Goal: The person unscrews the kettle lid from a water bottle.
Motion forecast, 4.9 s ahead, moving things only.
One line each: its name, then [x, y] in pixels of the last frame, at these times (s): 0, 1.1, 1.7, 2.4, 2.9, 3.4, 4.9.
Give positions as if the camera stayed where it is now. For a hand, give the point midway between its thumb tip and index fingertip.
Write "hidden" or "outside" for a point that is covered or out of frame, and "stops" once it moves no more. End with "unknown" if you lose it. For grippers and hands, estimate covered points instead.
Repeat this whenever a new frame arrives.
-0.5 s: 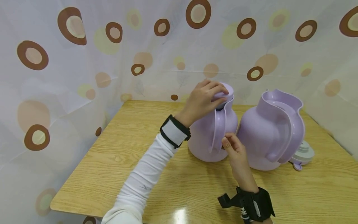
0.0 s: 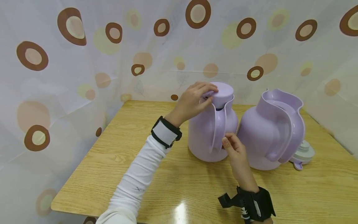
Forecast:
purple and gray kettle lid: [220, 93] [222, 93] [221, 93] [222, 96] [223, 97] [223, 93] [165, 108]
left hand: [218, 96] [228, 96] [218, 94] [231, 97] [239, 98] [238, 94] [159, 100]

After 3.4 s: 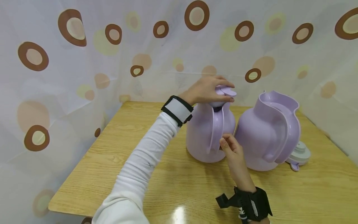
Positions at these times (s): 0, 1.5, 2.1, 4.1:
purple and gray kettle lid: [220, 94] [163, 108] [163, 130] [169, 139]
left hand: [235, 95] [158, 100] [159, 124] unknown

